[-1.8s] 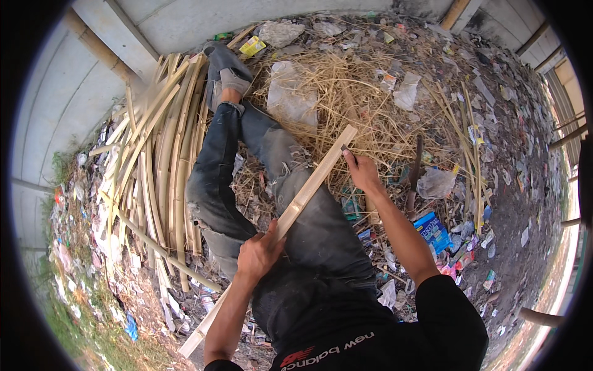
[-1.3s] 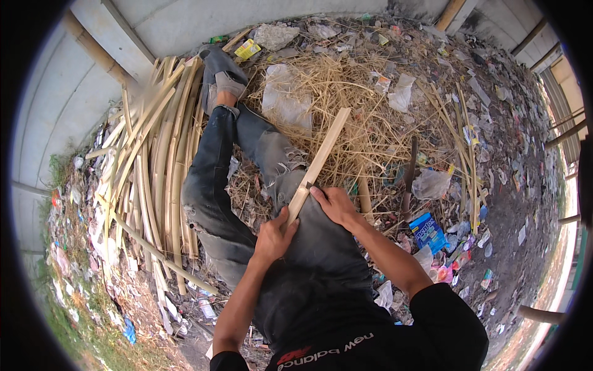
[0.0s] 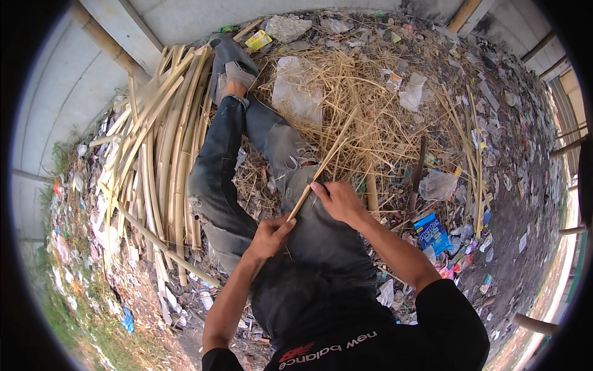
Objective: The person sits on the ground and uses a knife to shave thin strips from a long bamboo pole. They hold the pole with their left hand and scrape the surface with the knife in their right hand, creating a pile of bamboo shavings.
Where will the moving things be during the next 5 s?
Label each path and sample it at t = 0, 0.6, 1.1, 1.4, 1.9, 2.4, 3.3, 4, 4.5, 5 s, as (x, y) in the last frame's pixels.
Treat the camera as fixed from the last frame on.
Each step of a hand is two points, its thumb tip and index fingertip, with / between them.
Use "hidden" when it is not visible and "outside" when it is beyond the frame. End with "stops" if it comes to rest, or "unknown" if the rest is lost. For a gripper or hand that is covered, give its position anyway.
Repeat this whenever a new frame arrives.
small blue-handled knife: (317, 185) (334, 187) (348, 137) (330, 160) (328, 176) (326, 170) (334, 175) (305, 215) (333, 183) (322, 189)
left hand: (292, 221)/(290, 237) (295, 219)/(300, 225) (291, 228)/(289, 223) (289, 229)/(289, 229) (290, 230)/(289, 226) (292, 225)/(290, 220) (294, 225)/(292, 218) (295, 222)/(291, 213) (294, 219)/(291, 216) (289, 225)/(285, 216)
right hand: (312, 185)/(327, 197) (327, 176)/(335, 194) (347, 137)/(354, 151) (333, 155)/(341, 169) (328, 170)/(336, 181) (325, 172)/(332, 186) (321, 184)/(336, 191) (303, 219)/(308, 215) (326, 187)/(337, 190) (321, 187)/(337, 191)

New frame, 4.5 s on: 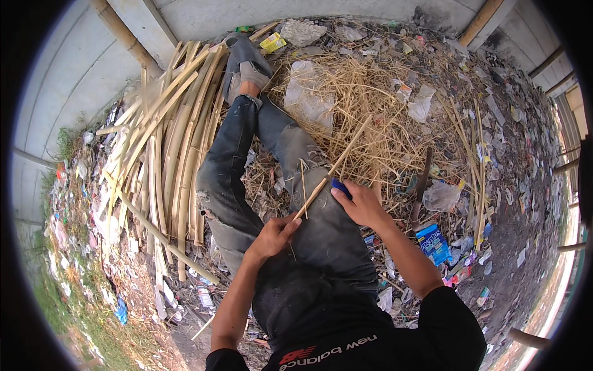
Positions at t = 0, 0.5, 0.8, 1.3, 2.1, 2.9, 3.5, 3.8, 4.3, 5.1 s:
long flat bamboo strip: (300, 213) (297, 214) (293, 217) (285, 226) (285, 227) (287, 228) (283, 233) (280, 234) (280, 235) (286, 229)
small blue-handled knife: (340, 187) (329, 192) (340, 174) (328, 191) (325, 196) (350, 170) (381, 147) (381, 146) (359, 160) (344, 175)
left hand: (300, 221)/(297, 217) (295, 226)/(291, 217) (292, 227)/(289, 216) (280, 238)/(280, 236) (278, 241)/(275, 232) (283, 243)/(277, 226) (275, 252)/(268, 233) (272, 255)/(265, 236) (273, 254)/(266, 234) (279, 248)/(273, 230)
right hand: (333, 190)/(344, 195) (328, 191)/(343, 196) (334, 180)/(347, 186) (332, 184)/(346, 190) (327, 192)/(342, 196) (340, 183)/(354, 189) (378, 151)/(386, 164) (382, 147)/(385, 159) (361, 161)/(361, 169) (344, 174)/(345, 187)

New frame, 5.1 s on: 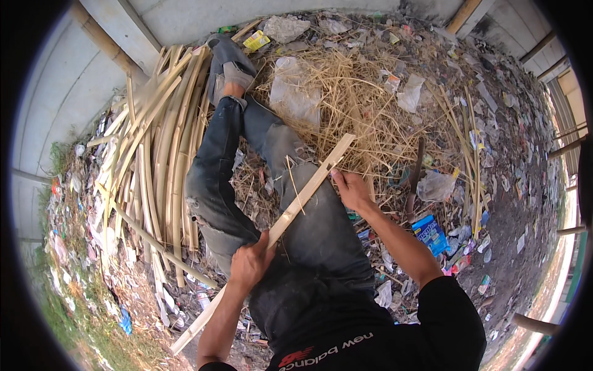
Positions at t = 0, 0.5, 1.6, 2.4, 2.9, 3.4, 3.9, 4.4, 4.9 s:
long flat bamboo strip: (278, 229) (294, 209) (288, 214) (283, 217) (284, 215) (275, 222) (267, 232) (268, 232) (274, 229)
small blue-handled knife: (334, 171) (315, 191) (314, 187) (313, 186) (328, 165) (355, 132) (384, 118) (356, 137) (340, 149)
left hand: (273, 249)/(265, 231) (295, 221)/(286, 209) (288, 224)/(283, 217) (283, 222)/(278, 238) (285, 220)/(280, 237) (275, 230)/(269, 243) (265, 241)/(263, 251) (266, 240)/(266, 244) (271, 236)/(265, 253)
right hand: (333, 170)/(336, 183) (317, 191)/(322, 199) (317, 176)/(335, 185) (313, 184)/(326, 188) (319, 170)/(333, 177) (348, 136)/(358, 149) (380, 115)/(385, 136) (355, 133)/(358, 146) (338, 148)/(344, 163)

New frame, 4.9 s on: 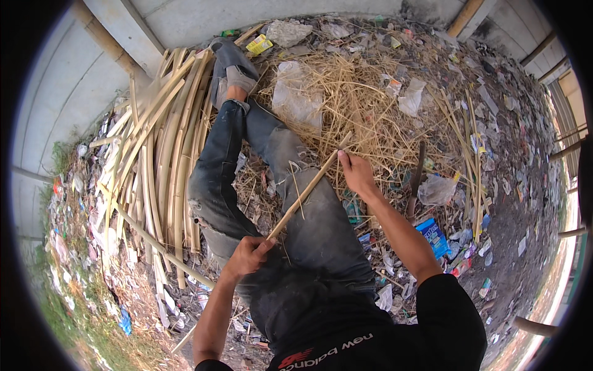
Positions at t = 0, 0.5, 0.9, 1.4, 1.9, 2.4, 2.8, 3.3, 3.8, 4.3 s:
long flat bamboo strip: (275, 232) (281, 225) (288, 216) (291, 214) (295, 209) stops
small blue-handled knife: (342, 153) (311, 187) (340, 151) (324, 176) (333, 174) (323, 183) (321, 178) (324, 185) (343, 147) (331, 158)
left hand: (273, 239)/(267, 256) (280, 231)/(275, 246) (289, 221)/(284, 228) (293, 218)/(286, 234) (297, 212)/(294, 219) (296, 213)/(293, 221) (297, 214)/(293, 220) (296, 214)/(295, 215) stops
right hand: (339, 152)/(345, 167) (316, 176)/(324, 188) (334, 155)/(338, 167) (324, 174)/(330, 184) (331, 172)/(337, 183) (318, 182)/(323, 186) (317, 180)/(324, 194) (312, 186)/(328, 199) (343, 148)/(349, 163) (326, 162)/(333, 174)

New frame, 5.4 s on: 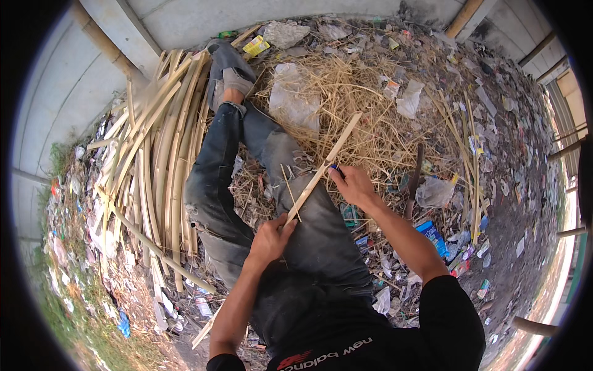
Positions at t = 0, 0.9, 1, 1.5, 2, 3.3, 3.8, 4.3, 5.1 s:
small blue-handled knife: (336, 170) (321, 191) (322, 189) (353, 145) (337, 156) (328, 180) (319, 190) (330, 169) (336, 165)
right hand: (335, 165)/(343, 174) (311, 193)/(321, 199) (312, 191)/(321, 199) (351, 148)/(354, 161) (334, 163)/(341, 175) (325, 177)/(330, 180) (312, 191)/(319, 194) (328, 172)/(335, 187) (337, 167)/(341, 176)

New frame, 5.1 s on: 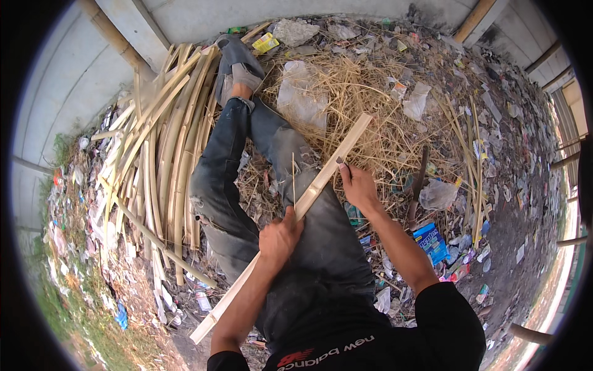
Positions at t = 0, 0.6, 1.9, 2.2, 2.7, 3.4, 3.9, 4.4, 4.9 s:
long flat bamboo strip: (300, 209) (299, 211) (303, 210) (301, 210) (305, 212) (299, 210) (298, 210) (294, 215) (287, 227)
small blue-handled knife: (342, 163) (332, 188) (325, 188) (327, 192) (325, 196) (341, 181) (317, 195) (314, 202) (313, 199)
left hand: (301, 223)/(290, 208) (299, 225)/(289, 209) (302, 225)/(292, 210) (302, 222)/(291, 210) (305, 223)/(293, 208) (302, 217)/(291, 208) (301, 217)/(293, 211) (295, 226)/(289, 216) (286, 242)/(279, 229)
right hand: (343, 165)/(346, 175) (324, 186)/(330, 194) (319, 191)/(322, 197) (315, 199)/(334, 201) (325, 200)/(325, 205) (338, 182)/(342, 189) (317, 199)/(332, 206) (310, 204)/(325, 212) (309, 204)/(325, 206)

